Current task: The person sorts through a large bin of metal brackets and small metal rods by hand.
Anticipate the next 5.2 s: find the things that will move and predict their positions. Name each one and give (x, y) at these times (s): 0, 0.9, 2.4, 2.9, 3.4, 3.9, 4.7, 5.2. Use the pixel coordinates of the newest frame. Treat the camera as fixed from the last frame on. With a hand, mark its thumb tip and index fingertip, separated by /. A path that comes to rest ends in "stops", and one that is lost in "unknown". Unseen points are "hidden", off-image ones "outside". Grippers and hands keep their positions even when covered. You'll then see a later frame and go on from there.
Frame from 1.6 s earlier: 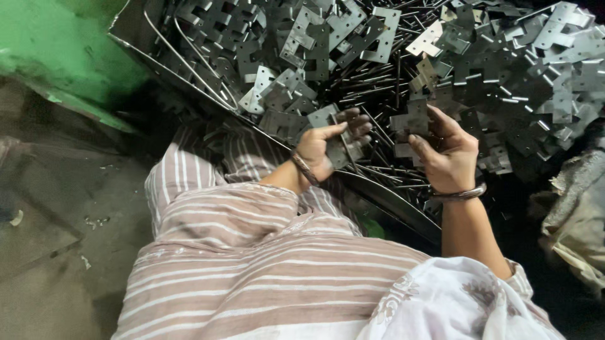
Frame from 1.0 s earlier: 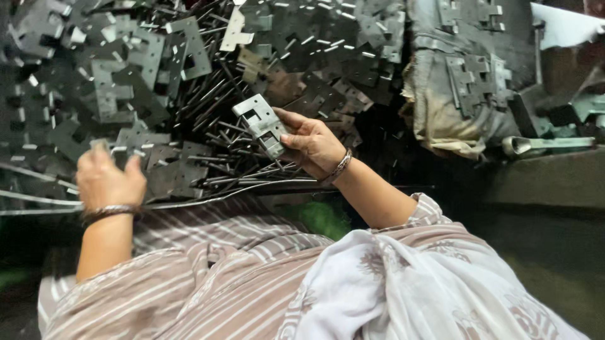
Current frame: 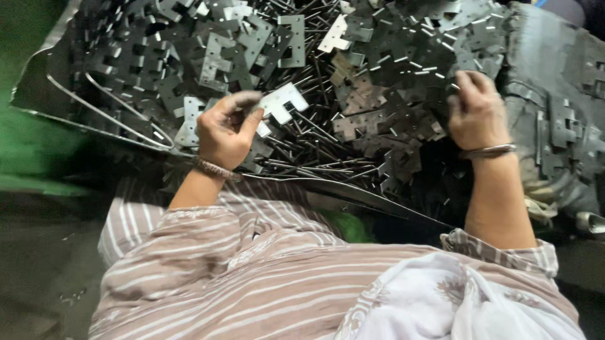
notched steel hinge leaf: (279, 106) (299, 138) hidden hidden hidden hidden hidden hidden
notched steel hinge leaf: hidden (389, 108) (562, 119) (535, 120) hidden hidden hidden hidden
notched steel hinge leaf: hidden hidden (267, 131) (260, 82) (291, 115) (228, 87) (278, 140) hidden
notched steel hinge leaf: hidden hidden hidden hidden hidden (409, 63) (279, 141) (460, 92)
left hand: (260, 114)/(256, 100) (295, 132)/(299, 130) (273, 138)/(269, 125) (262, 110)/(243, 71) (289, 119)/(289, 113) (254, 91)/(252, 87) (288, 142)/(287, 131) (220, 121)/(207, 112)
right hand: (456, 101)/(461, 78) (395, 110)/(403, 100) (544, 107)/(566, 73) (385, 119)/(387, 80) (362, 110)/(347, 85) (419, 28)/(424, 23) (304, 156)/(295, 118) (446, 102)/(463, 74)

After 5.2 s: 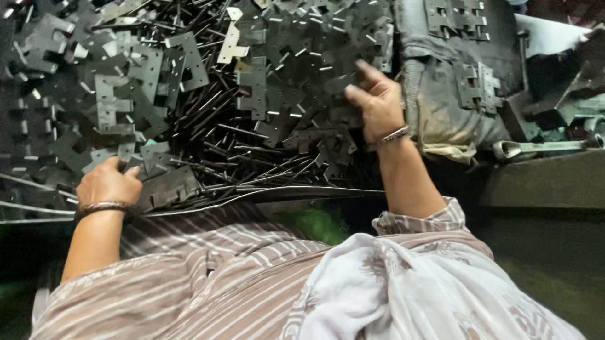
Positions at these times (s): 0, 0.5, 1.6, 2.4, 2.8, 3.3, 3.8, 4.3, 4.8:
notched steel hinge leaf: (354, 80) (438, 74) (424, 93) hidden hidden hidden hidden hidden hidden
notched steel hinge leaf: hidden (177, 135) (75, 183) (123, 158) (215, 172) (296, 111) hidden hidden hidden
notched steel hinge leaf: hidden hidden (303, 128) (300, 129) (208, 172) (305, 107) (438, 55) (422, 80) (422, 80)
notched steel hinge leaf: hidden hidden hidden hidden hidden hidden (133, 164) (190, 132) (198, 126)
left hand: (140, 170)/(122, 166) (164, 132)/(169, 125) outside/(14, 132) (104, 138)/(113, 130) (190, 155)/(216, 148) (164, 189)/(122, 183) (148, 173)/(122, 165) (178, 131)/(167, 124) (205, 130)/(209, 128)
right hand: (349, 91)/(355, 62) (412, 63)/(422, 35) (312, 123)/(311, 112) (304, 108)/(299, 103) (240, 181)/(217, 146) (324, 116)/(317, 89) (432, 79)/(445, 43) (292, 125)/(283, 89) (298, 120)/(291, 96)

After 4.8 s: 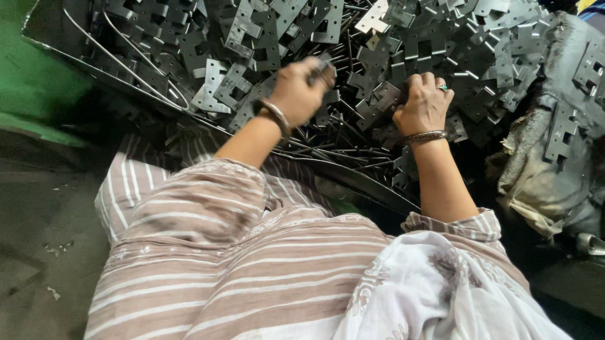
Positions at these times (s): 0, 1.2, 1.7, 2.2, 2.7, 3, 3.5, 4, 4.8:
notched steel hinge leaf: (320, 72) (253, 72) (351, 106) hidden hidden hidden hidden hidden hidden
notched steel hinge leaf: hidden (377, 108) (386, 99) (595, 129) (580, 152) (580, 152) (580, 152) hidden hidden
notched steel hinge leaf: hidden hidden hidden (279, 87) (257, 58) (334, 99) (296, 83) (326, 117) hidden
notched steel hinge leaf: hidden hidden hidden hidden hidden hidden (447, 85) (342, 108) (592, 118)
left hand: (324, 78)/(327, 78) (256, 48)/(267, 49) (356, 126)/(353, 106) (286, 107)/(287, 103) (253, 23)/(269, 12) (330, 104)/(329, 86) (306, 92)/(310, 88) (316, 87)/(337, 94) (302, 112)/(300, 99)
right hand: (403, 111)/(411, 85) (387, 113)/(392, 89) (379, 125)/(383, 93) (583, 150)/outside (408, 99)/(403, 56) (429, 82)/(416, 56) (454, 80)/(460, 70) (343, 138)/(350, 98) (565, 143)/outside

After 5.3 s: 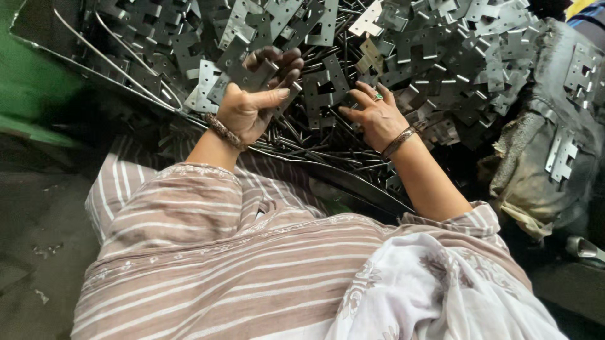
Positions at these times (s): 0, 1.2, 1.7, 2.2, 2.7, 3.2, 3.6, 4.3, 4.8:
notched steel hinge leaf: (265, 80) (309, 124) hidden hidden hidden hidden hidden hidden hidden
notched steel hinge leaf: hidden (358, 110) (475, 110) (543, 124) (552, 162) (552, 162) (552, 162) (552, 162) hidden
notched steel hinge leaf: hidden hidden hidden (331, 100) (270, 46) (328, 108) (316, 100) (287, 126) hidden
notched steel hinge leaf: hidden hidden hidden hidden hidden hidden (443, 98) (291, 141) (447, 127)
left hand: (280, 93)/(274, 55) (306, 101)/(327, 101) (329, 112)/(318, 61) (331, 106)/(331, 94) (300, 88)/(307, 36) (329, 121)/(316, 112) (322, 109)/(314, 106) (262, 98)/(302, 99) (300, 120)/(280, 94)
right hand: (368, 124)/(340, 108) (375, 127)/(385, 120) (474, 126)/(483, 109) (522, 127)/(561, 105) (450, 98)/(445, 78) (441, 102)/(453, 71) (441, 102)/(443, 86) (316, 143)/(305, 120) (461, 135)/(449, 112)

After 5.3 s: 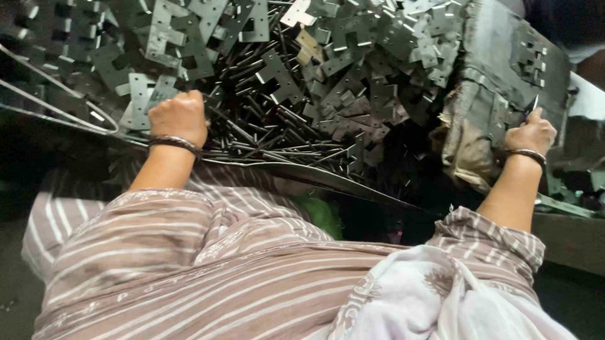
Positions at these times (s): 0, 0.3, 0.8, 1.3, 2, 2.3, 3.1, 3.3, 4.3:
notched steel hinge leaf: (533, 109) (481, 120) (481, 120) (481, 120) (481, 120) hidden hidden hidden hidden
notched steel hinge leaf: hidden (223, 88) (183, 85) (222, 90) (226, 117) (235, 126) hidden hidden hidden
notched steel hinge leaf: hidden hidden (248, 67) (295, 56) (282, 105) (265, 108) (356, 83) (492, 54) (485, 116)
left hand: (194, 110)/(190, 104) (225, 104)/(216, 92) (214, 89)/(215, 86) (233, 98)/(220, 97) (228, 92)/(243, 91) (215, 96)/(245, 99) (158, 126)/(145, 91) (176, 109)/(165, 96) (126, 57)/(142, 51)
right hand: (523, 124)/(539, 104) (350, 81)/(350, 52) (266, 105)/(250, 32) (302, 63)/(305, 49) (293, 113)/(294, 79) (275, 117)/(269, 83) (367, 102)/(366, 77) (488, 89)/(513, 55) (347, 105)/(341, 85)

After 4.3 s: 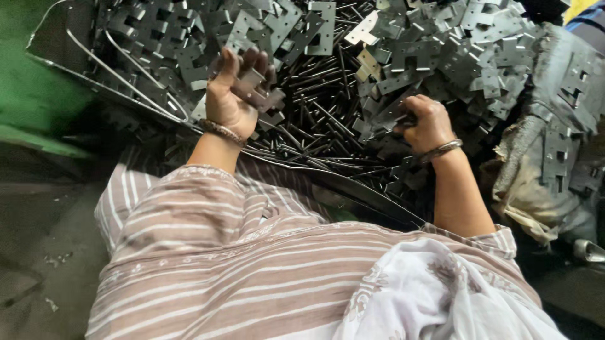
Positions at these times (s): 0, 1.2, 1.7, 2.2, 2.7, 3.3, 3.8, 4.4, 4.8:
notched steel hinge leaf: (257, 90) (312, 134) hidden hidden hidden hidden hidden hidden hidden
notched steel hinge leaf: (389, 118) (314, 133) (486, 121) (536, 132) (548, 150) (548, 150) (548, 150) hidden hidden
notched steel hinge leaf: hidden hidden hidden hidden (275, 71) (277, 78) (320, 122) hidden hidden
notched steel hinge leaf: hidden hidden hidden hidden hidden (420, 98) (337, 106) (493, 105) (579, 139)
left hand: (227, 57)/(239, 54) (297, 110)/(322, 118) (295, 128)/(275, 112) (286, 118)/(276, 110) (299, 78)/(292, 79) (292, 78)/(287, 85) (309, 93)/(326, 93) (236, 125)/(204, 104) (235, 88)/(235, 84)
right hand: (405, 128)/(404, 108) (328, 147)/(331, 114) (492, 125)/(508, 101) (518, 126)/(550, 106) (351, 124)/(357, 76) (434, 93)/(439, 87) (350, 120)/(355, 78) (470, 114)/(491, 80) (554, 157)/(603, 124)

